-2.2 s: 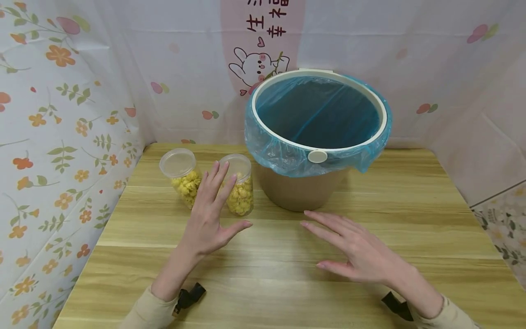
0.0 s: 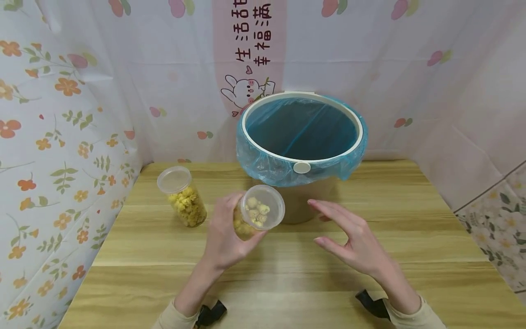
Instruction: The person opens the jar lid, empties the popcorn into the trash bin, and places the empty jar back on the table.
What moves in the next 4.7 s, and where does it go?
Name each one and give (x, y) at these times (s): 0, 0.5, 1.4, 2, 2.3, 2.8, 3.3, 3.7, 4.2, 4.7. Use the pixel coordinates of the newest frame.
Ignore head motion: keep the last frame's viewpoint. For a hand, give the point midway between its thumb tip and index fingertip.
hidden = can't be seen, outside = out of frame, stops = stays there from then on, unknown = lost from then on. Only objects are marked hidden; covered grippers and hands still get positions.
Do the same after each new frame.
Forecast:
clear plastic jar: (253, 216) (269, 229) (266, 233) stops
clear round lid: (264, 207) (294, 225) (305, 233) stops
yellow popcorn: (250, 219) (263, 232) stops
left hand: (258, 213) (276, 227) (283, 232) stops
right hand: (315, 221) (313, 226) (303, 236) (306, 232) (304, 237) (310, 231) (305, 241) (310, 231) (305, 239) (308, 241)

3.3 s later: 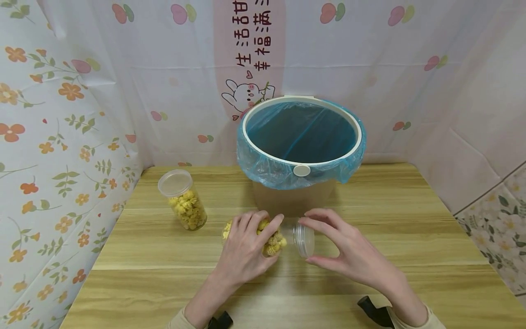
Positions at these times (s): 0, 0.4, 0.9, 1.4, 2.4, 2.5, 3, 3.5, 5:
clear round lid: (306, 239) (307, 236) (308, 239) (308, 237) (339, 234) (342, 235) (346, 238) (347, 246) (349, 251)
right hand: (305, 243) (310, 234) (305, 241) (308, 243) (341, 235) (342, 235) (346, 237) (347, 245) (361, 212)

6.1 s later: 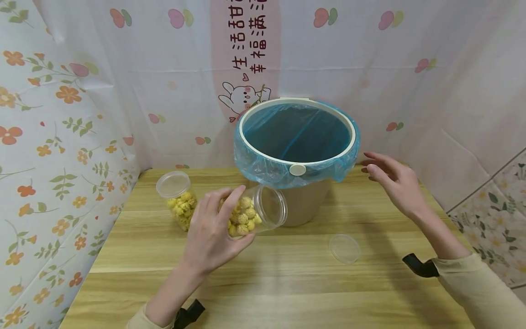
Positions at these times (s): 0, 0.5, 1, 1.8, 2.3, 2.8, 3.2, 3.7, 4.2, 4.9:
clear plastic jar: (245, 212) (233, 194) (236, 170) (246, 123) (254, 106) (257, 102) (260, 98) (263, 97) stops
yellow popcorn: (242, 217) (229, 198) (230, 176) (240, 130) (253, 112) (259, 106) (271, 107) (276, 109) (282, 113) (282, 115)
left hand: (253, 212) (241, 191) (242, 168) (252, 120) (267, 103) (275, 100) (275, 99) (280, 100) (278, 94) (277, 95)
right hand: (370, 160) (368, 140) (361, 130) (348, 135) stops

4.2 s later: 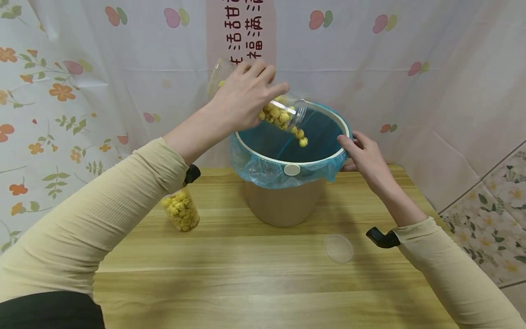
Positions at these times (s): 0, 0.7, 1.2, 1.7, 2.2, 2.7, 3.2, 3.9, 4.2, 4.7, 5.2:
clear plastic jar: (257, 95) (257, 95) (258, 93) (260, 93) (262, 90) (264, 89) (257, 94) (238, 92) (229, 97) (212, 118) (211, 148)
yellow popcorn: (277, 113) (277, 116) (277, 115) (278, 117) (285, 129) hidden hidden hidden hidden hidden hidden
left hand: (273, 95) (272, 96) (276, 92) (277, 95) (278, 96) (276, 99) (270, 89) (241, 90) (229, 96) (216, 117) (215, 144)

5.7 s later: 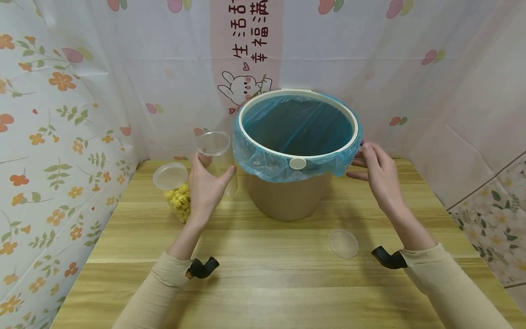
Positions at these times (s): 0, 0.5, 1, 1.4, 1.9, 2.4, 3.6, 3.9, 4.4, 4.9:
clear plastic jar: (219, 164) (224, 176) (226, 184) stops
clear plastic jar: (178, 194) (178, 194) (178, 194) (178, 194) (178, 194) (178, 194) (178, 194) (178, 197) (185, 194) (211, 202)
clear round lid: (170, 175) (170, 175) (170, 175) (170, 175) (170, 175) (170, 175) (168, 174) (170, 175) (179, 171) (212, 181)
left hand: (222, 158) (226, 173) (228, 180) (227, 180) (216, 187) (192, 204) (179, 193) (181, 193) (192, 191) (218, 200)
right hand: (363, 143) (360, 168) (346, 189) (335, 202) (329, 204) (323, 205) (321, 207) (317, 207) stops

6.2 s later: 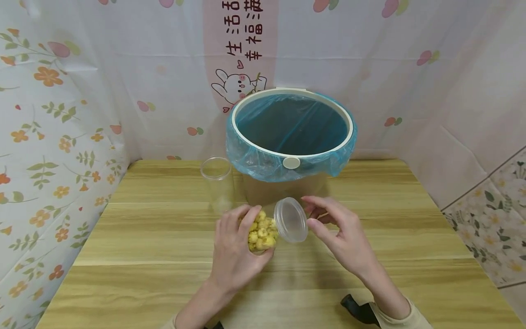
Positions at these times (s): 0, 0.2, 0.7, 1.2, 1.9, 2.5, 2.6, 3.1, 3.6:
right hand: (308, 211) (303, 216) (297, 221) (299, 225) (298, 227) (297, 224) (297, 226) (301, 216) (298, 228)

